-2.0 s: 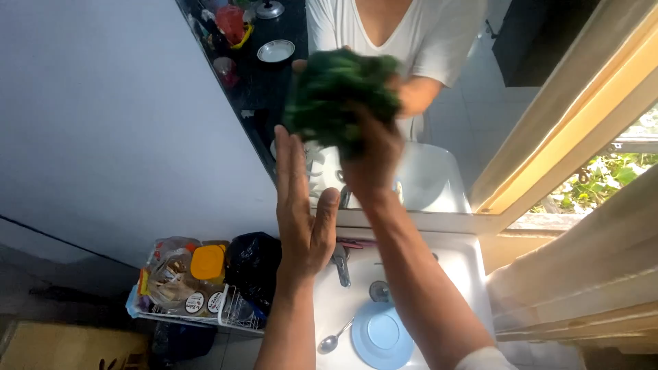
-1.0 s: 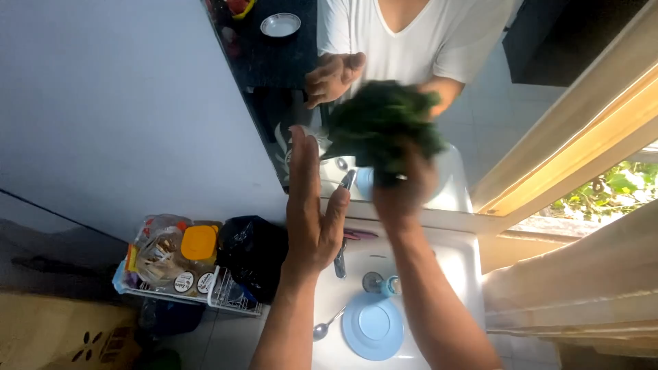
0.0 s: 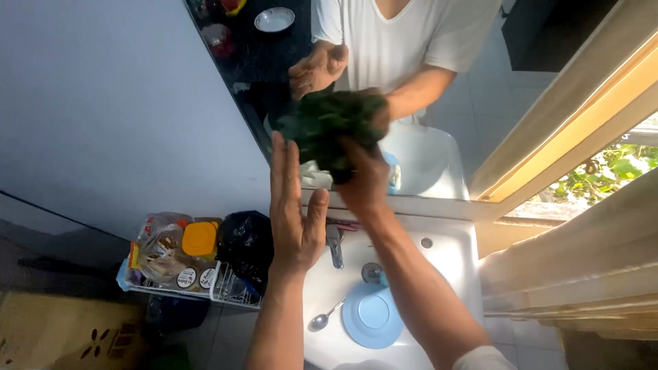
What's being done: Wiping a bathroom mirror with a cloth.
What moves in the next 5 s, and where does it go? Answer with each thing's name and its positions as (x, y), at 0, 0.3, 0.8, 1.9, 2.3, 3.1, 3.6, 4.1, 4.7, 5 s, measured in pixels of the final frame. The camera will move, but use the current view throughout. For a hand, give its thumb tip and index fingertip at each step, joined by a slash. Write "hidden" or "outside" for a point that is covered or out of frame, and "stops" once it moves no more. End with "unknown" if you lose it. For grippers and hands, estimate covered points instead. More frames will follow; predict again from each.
green cloth: (329, 134) (403, 142) (374, 141) (339, 147) (364, 149) (340, 151) (378, 166) (326, 164) (327, 165) (338, 165)
left hand: (321, 192)/(290, 140) (331, 192)/(307, 141) (321, 192)/(298, 149) (344, 196)/(322, 154) (327, 193)/(309, 155) (329, 196)/(308, 159) (327, 196)/(311, 160) (322, 199)/(305, 164) (324, 197)/(310, 172) (339, 188)/(342, 173)
right hand: (339, 158)/(341, 136) (405, 158)/(421, 144) (381, 157)/(383, 145) (346, 167)/(354, 147) (377, 173)/(378, 155) (349, 171)/(353, 159) (389, 183)/(390, 176) (338, 180)/(341, 167) (339, 177)/(343, 166) (342, 189)/(352, 164)

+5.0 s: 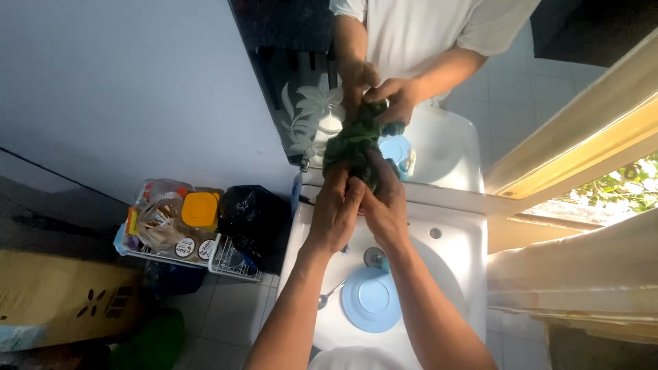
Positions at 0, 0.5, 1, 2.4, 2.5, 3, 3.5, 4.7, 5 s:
green cloth: (355, 152) (382, 164) (348, 157) (427, 159) (435, 159) (423, 133) (371, 107) (443, 104) (449, 100)
left hand: (355, 178)/(357, 161) (313, 173)/(314, 148) (315, 176)/(296, 141) (361, 182)/(342, 139) (371, 184)/(352, 141) (372, 186)/(350, 136) (381, 188)/(360, 130) (445, 189)/(418, 117) (452, 187)/(426, 109)
right hand: (356, 178)/(368, 151) (395, 184)/(399, 157) (356, 180)/(357, 155) (450, 178)/(455, 160) (461, 176)/(465, 158) (451, 157)/(462, 132) (378, 132)/(386, 106) (454, 135)/(463, 111) (468, 127)/(474, 101)

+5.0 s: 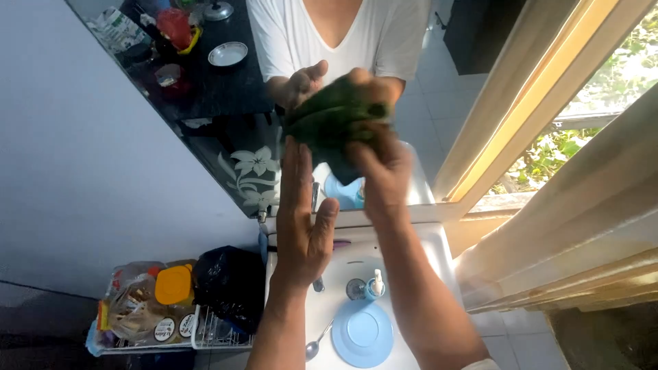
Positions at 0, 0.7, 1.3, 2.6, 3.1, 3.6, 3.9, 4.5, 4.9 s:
green cloth: (335, 127) (326, 113) (340, 130) (396, 146) (418, 152) (396, 168) (395, 170) (387, 173) (382, 184)
left hand: (332, 202)/(304, 142) (341, 201)/(316, 142) (353, 204)/(327, 149) (357, 206)/(332, 156) (350, 202)/(324, 154) (347, 204)/(322, 158) (355, 207)/(332, 164) (365, 213)/(342, 173) (363, 215)/(341, 179)
right hand: (357, 146)/(357, 123) (342, 131)/(343, 106) (356, 150)/(357, 128) (375, 153)/(405, 133) (409, 162)/(428, 140) (391, 180)/(403, 161) (390, 179)/(406, 162) (380, 183)/(393, 167) (373, 194)/(384, 178)

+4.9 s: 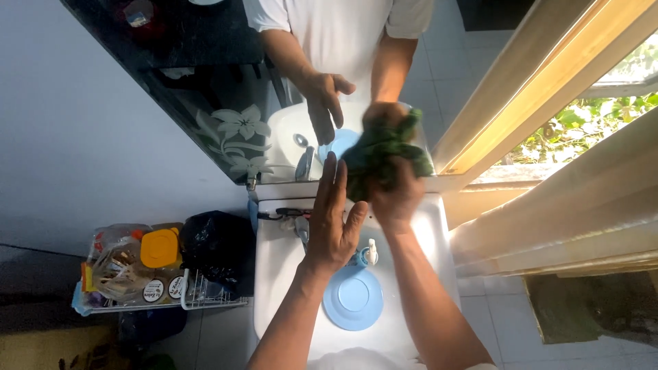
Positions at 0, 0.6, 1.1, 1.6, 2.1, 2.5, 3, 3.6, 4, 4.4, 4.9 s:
green cloth: (385, 164) (357, 172) (350, 175) (395, 171) (372, 174) (318, 150) (401, 139) (466, 127) (438, 118) (437, 101) (499, 103)
left hand: (364, 203)/(341, 161) (361, 210)/(340, 167) (366, 210)/(342, 171) (368, 211)/(347, 172) (351, 208)/(327, 170) (334, 207)/(303, 166) (376, 204)/(348, 155) (412, 188)/(380, 128) (424, 186)/(391, 122) (417, 189)/(387, 124) (442, 186)/(413, 118)
right hand: (374, 175)/(388, 158) (358, 176)/(358, 171) (342, 183)/(350, 171) (393, 180)/(403, 170) (365, 183)/(372, 171) (311, 167)/(321, 149) (395, 154)/(410, 131) (456, 141)/(484, 119) (425, 126)/(454, 108) (434, 111)/(461, 93) (495, 106)/(525, 84)

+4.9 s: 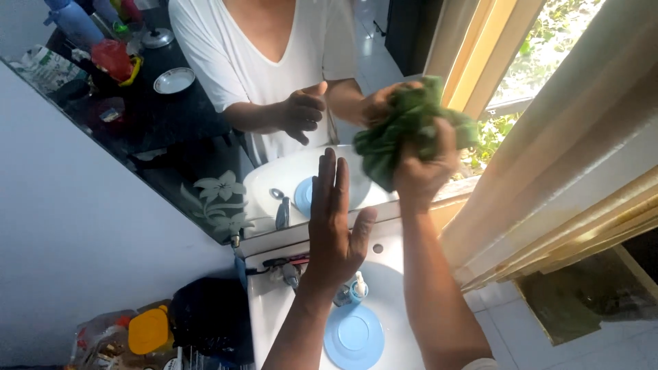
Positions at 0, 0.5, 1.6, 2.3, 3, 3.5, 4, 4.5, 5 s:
green cloth: (411, 134) (417, 124) (384, 107) (365, 95) (368, 155) (353, 175) (391, 185) (379, 195) (347, 204)
left hand: (373, 208)/(340, 159) (365, 205)/(332, 156) (390, 187)/(352, 129) (374, 185)/(337, 133) (361, 199)/(330, 160) (356, 215)/(330, 180) (359, 223)/(334, 190) (345, 231)/(323, 200) (346, 234)/(323, 203)
right hand: (409, 136)/(426, 117) (416, 133)/(436, 107) (380, 127)/(390, 97) (357, 124)/(363, 91) (365, 169)/(375, 150) (350, 192)/(361, 174) (391, 186)/(403, 178) (384, 200)/(391, 187) (341, 216)/(347, 203)

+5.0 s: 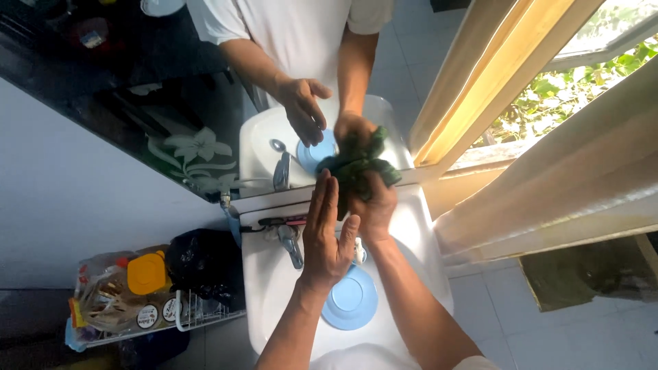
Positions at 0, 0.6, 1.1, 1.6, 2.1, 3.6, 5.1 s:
green cloth: (358, 175) (362, 171) (402, 166) (394, 168) (307, 175) (246, 181) (178, 194)
left hand: (356, 216)/(333, 177) (376, 213)/(353, 178) (397, 211)/(377, 173) (358, 217)/(333, 181) (315, 218)/(290, 185) (250, 222)/(223, 195) (192, 243)/(175, 207)
right hand: (350, 187)/(359, 174) (361, 180)/(373, 170) (402, 174)/(415, 162) (394, 169)/(405, 160) (302, 191)/(312, 173) (260, 199)/(259, 181) (201, 198)/(198, 185)

